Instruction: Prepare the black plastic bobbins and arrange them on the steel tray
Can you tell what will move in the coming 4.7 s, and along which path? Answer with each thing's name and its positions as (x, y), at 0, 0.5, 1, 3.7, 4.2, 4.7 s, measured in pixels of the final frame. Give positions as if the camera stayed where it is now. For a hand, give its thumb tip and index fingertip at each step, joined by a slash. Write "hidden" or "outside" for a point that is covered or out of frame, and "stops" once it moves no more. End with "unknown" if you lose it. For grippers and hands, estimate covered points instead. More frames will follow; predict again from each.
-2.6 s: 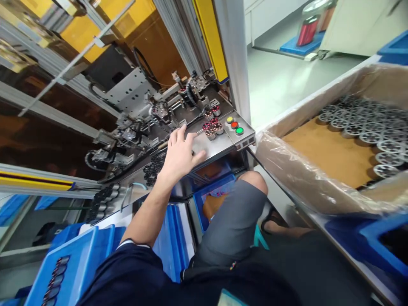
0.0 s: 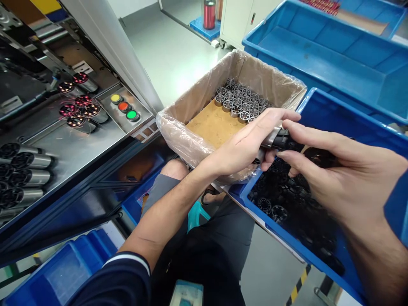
pair of steel stator cores: (270, 140) (277, 137) (272, 136) (243, 120) (253, 120) (266, 127)
handful of black plastic bobbins: (288, 140) (360, 143) (339, 130) hidden hidden hidden
black plastic bobbin: hidden hidden hidden hidden (286, 171) (302, 136)
left hand: (289, 107)/(301, 121) (299, 102)/(312, 130) (300, 93)/(297, 126) (250, 103)/(254, 106) (258, 69)/(275, 114) (296, 90)/(279, 127)
right hand: (276, 151)/(298, 123) (306, 139)/(335, 98) (319, 134)/(312, 120) (252, 178)/(261, 175) (282, 183)/(276, 177) (293, 143)/(296, 134)

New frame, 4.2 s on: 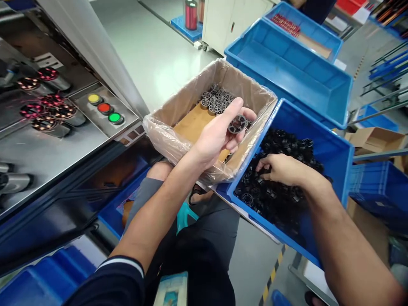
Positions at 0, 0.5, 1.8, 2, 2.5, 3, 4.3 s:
pair of steel stator cores: (237, 126) (248, 132) (235, 127) (243, 129) (256, 143) hidden (284, 223)
black plastic bobbin: (264, 168) (275, 140) (306, 130) (299, 133) (267, 146) (275, 150) hidden
left hand: (240, 84)/(254, 121) (269, 105)/(258, 133) (262, 92)/(257, 128) (279, 100)/(262, 133) (274, 114)/(271, 143) unknown
right hand: (261, 179)/(257, 173) (268, 146)/(270, 138) (298, 127)/(310, 119) (290, 135)/(298, 120) (267, 146)/(274, 143) (269, 146)/(278, 143) (251, 199)/(249, 184)

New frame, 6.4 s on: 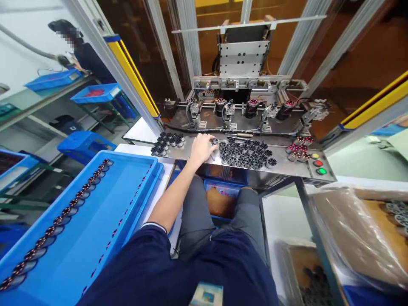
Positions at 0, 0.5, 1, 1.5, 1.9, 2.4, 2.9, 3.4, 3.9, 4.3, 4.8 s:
blue-handled cutting pliers: hidden (199, 150) (226, 179) (299, 178) (303, 167) (292, 173) (288, 160) (275, 154) (271, 150) (280, 168) (274, 176)
left hand: (217, 145)/(215, 140) (193, 155)/(189, 153) (226, 195)/(226, 188) (207, 179)/(203, 180) (210, 172)/(207, 169) stops

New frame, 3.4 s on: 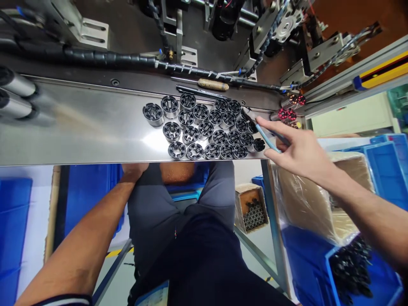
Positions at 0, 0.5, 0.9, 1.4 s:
blue-handled cutting pliers: (262, 131) (260, 126) (263, 153) (257, 170)
right hand: (270, 147)/(259, 117) (267, 148)/(256, 114) (275, 171)/(268, 140) (269, 187)/(258, 159)

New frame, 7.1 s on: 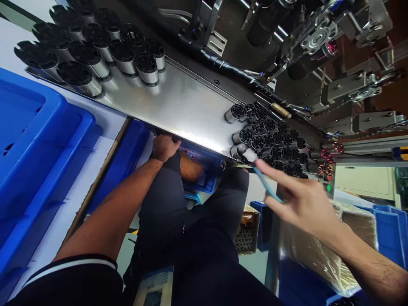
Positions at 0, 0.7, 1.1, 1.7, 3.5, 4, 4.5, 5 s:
blue-handled cutting pliers: (261, 173) (286, 128) (270, 123) (259, 131) (270, 149) (283, 146) (277, 182) (285, 187)
right hand: (271, 189)/(259, 161) (278, 158)/(272, 124) (271, 149)/(262, 115) (270, 152)/(261, 119) (283, 170)/(270, 143) (295, 167)/(288, 137) (285, 204)/(277, 176) (293, 205)/(286, 177)

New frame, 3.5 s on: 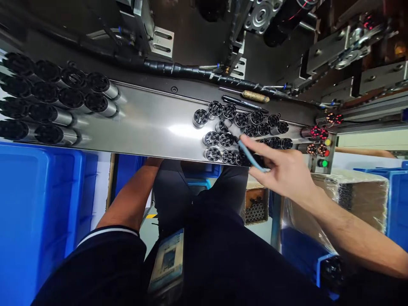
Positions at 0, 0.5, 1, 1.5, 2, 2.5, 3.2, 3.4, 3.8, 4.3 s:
blue-handled cutting pliers: (243, 146) (258, 139) (256, 175) (266, 176) (264, 156) (277, 143) (277, 184) (283, 183) (285, 164) (283, 140)
right hand: (256, 166)/(244, 139) (270, 159)/(263, 128) (264, 193)/(256, 169) (274, 193)/(267, 167) (273, 172)/(267, 145) (284, 166)/(280, 135) (282, 201)/(276, 175) (290, 201)/(285, 174) (291, 185)/(286, 159) (292, 163)/(288, 134)

